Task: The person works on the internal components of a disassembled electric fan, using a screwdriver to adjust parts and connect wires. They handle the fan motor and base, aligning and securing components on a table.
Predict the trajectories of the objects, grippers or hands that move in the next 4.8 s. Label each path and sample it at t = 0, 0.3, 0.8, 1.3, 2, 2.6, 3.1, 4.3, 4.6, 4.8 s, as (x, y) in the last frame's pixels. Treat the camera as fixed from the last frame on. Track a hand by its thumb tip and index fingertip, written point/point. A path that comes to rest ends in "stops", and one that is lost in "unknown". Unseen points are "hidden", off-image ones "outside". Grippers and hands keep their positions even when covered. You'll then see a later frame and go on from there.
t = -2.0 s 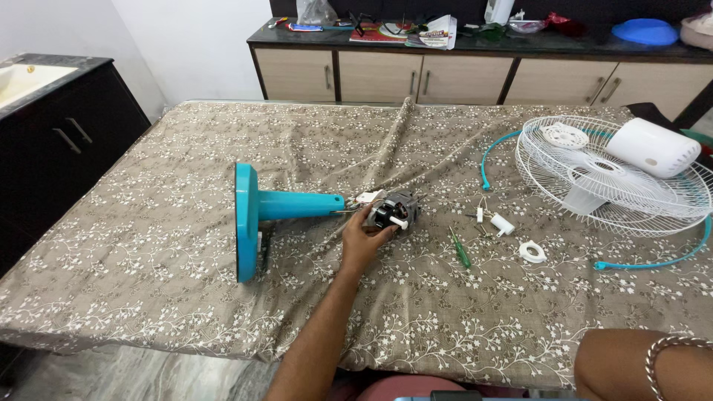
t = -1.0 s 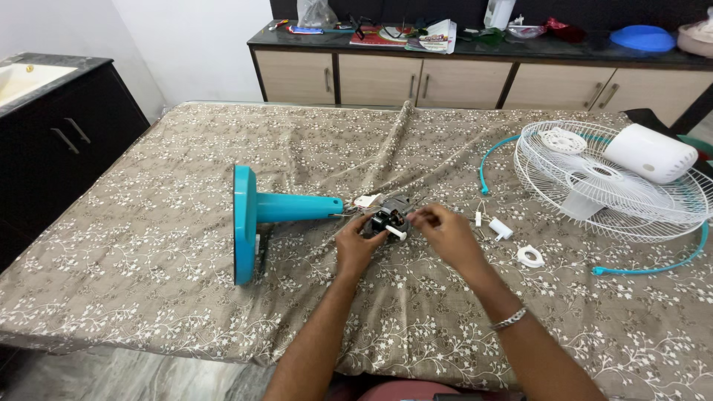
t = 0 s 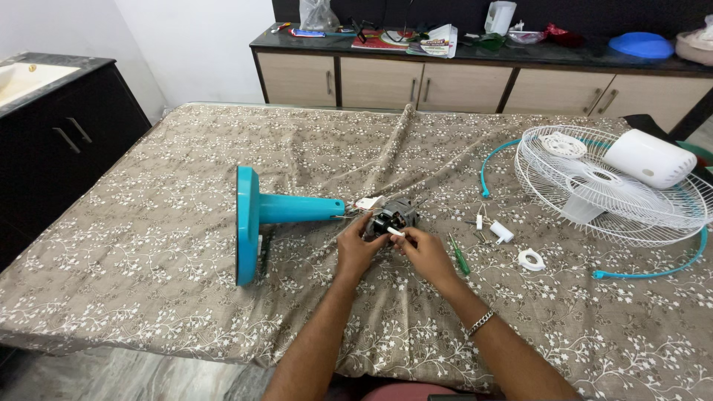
green-handled screwdriver: (459, 256) (459, 256) (459, 256) (459, 256) (459, 257) (413, 234) (413, 234) (396, 228) stops
right hand: (396, 238)/(395, 236) (393, 241)/(400, 238) (392, 239)/(402, 237) (394, 242)/(400, 234) (449, 252)/(458, 244) (408, 236)/(408, 230) (408, 236)/(408, 232) (400, 239)/(401, 228) (401, 237)/(404, 234) (400, 231)/(398, 233)

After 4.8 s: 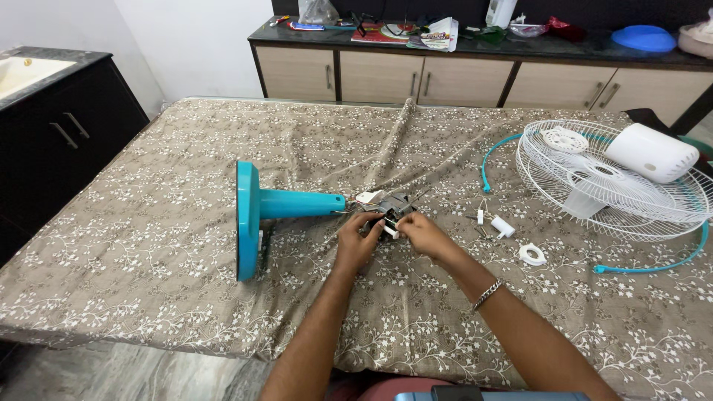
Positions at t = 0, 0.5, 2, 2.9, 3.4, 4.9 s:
left hand: (381, 224)/(379, 214) (390, 237)/(381, 214) (397, 239)/(373, 211) (398, 242)/(374, 213) stops

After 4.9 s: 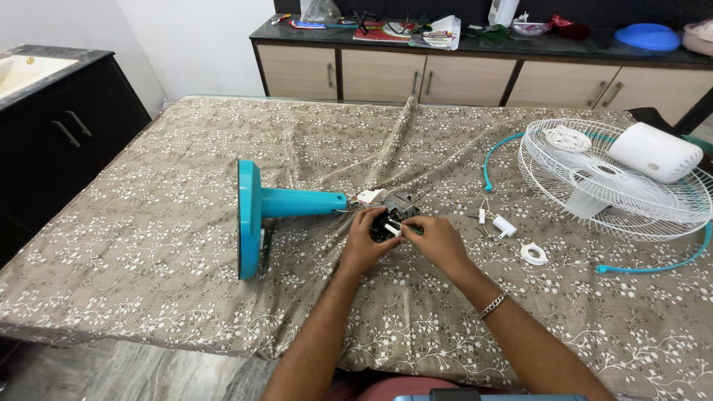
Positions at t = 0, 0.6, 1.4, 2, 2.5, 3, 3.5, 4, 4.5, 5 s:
green-handled screwdriver: (409, 226) (407, 225) (404, 222) (406, 221) (402, 220) (465, 220) (468, 230) (475, 235) stops
left hand: (405, 242)/(384, 207) (402, 241)/(384, 211) (385, 249)/(386, 214) (386, 249)/(385, 212) (390, 250)/(388, 212) (355, 219)/(347, 194) (330, 212)/(327, 205) (323, 211)/(320, 205) (323, 212)/(320, 206) (333, 219)/(329, 215)
right hand: (404, 229)/(405, 224) (403, 228)/(408, 223) (401, 224)/(410, 224) (401, 224)/(408, 219) (402, 217)/(407, 224) (461, 220)/(455, 214) (447, 235)/(461, 220) (368, 237)/(391, 194) (383, 240)/(391, 211) (395, 246)/(401, 204)

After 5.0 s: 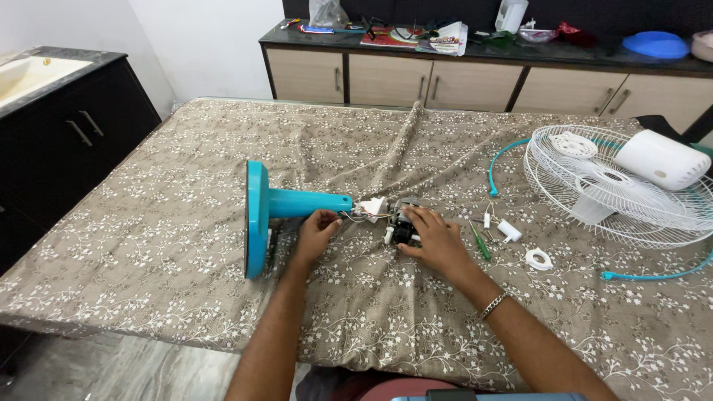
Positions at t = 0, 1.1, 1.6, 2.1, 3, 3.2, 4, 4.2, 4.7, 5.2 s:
grey fan motor assembly: (405, 223) (409, 220) (407, 222) (402, 220) (404, 221) (403, 220) (414, 228) (415, 229) stops
left hand: (339, 222)/(335, 218) (301, 211)/(291, 211) (305, 206)/(311, 214) (356, 227)/(352, 202) (319, 213)/(295, 217) (313, 207)/(297, 203) (311, 207)/(300, 204) (312, 208)/(301, 203) (319, 209)/(315, 197) (313, 203)/(301, 198)
right hand: (400, 250)/(407, 209) (405, 248)/(404, 219) (400, 249)/(400, 221) (401, 215)/(417, 192) (399, 212)/(411, 200) (395, 219)/(413, 202) (410, 240)/(415, 206) (412, 242)/(418, 206) (415, 246)/(422, 207) (414, 239)/(425, 204)

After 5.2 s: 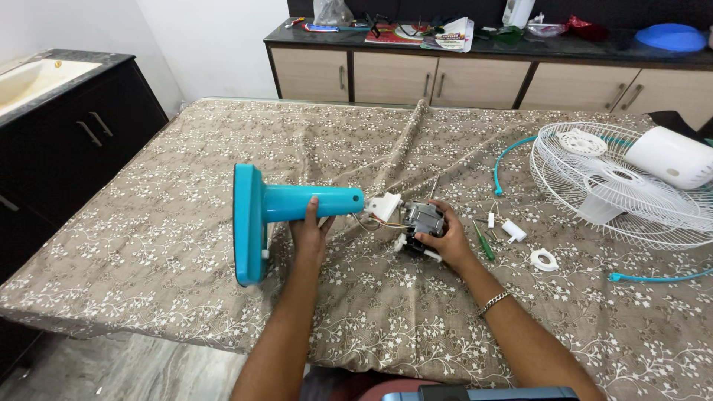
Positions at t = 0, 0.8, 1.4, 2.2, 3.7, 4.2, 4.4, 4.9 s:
teal fan base with stem: (277, 205) (291, 203) stops
grey fan motor assembly: (422, 225) (418, 228) (414, 231) (411, 233) (409, 212) (410, 224) (413, 224) (418, 226)
left hand: (314, 201)/(302, 196) (358, 222)/(319, 202) (409, 263)/(398, 220) (318, 208)/(304, 206) (365, 217)/(370, 218) (368, 226)/(365, 228) (363, 222)/(360, 228) (331, 204)/(320, 203)
right hand: (416, 238)/(428, 203) (410, 237)/(425, 206) (416, 246)/(435, 203) (427, 261)/(401, 225) (419, 220)/(414, 190) (415, 220)/(418, 212) (411, 228)/(433, 210) (419, 228)/(422, 213)

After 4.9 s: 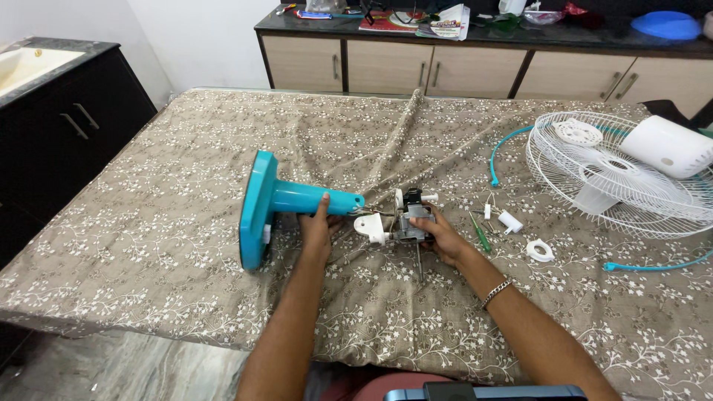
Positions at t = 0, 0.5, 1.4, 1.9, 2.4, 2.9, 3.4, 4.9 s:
grey fan motor assembly: (414, 217) (425, 214) (425, 216) (427, 219) (428, 218) (428, 218) (428, 214) (433, 214)
left hand: (326, 197)/(315, 196) (323, 200)/(314, 199) (332, 207)/(326, 196) (334, 213)/(341, 197) (350, 215)/(353, 194) (347, 214)/(353, 193) (338, 203)/(349, 193) (365, 214)/(341, 192)
right hand: (415, 220)/(418, 204) (432, 207)/(421, 213) (426, 219)/(427, 201) (431, 223)/(431, 201) (430, 221)/(434, 200) (430, 224)/(435, 198) (430, 219)/(434, 198) (446, 209)/(430, 209)

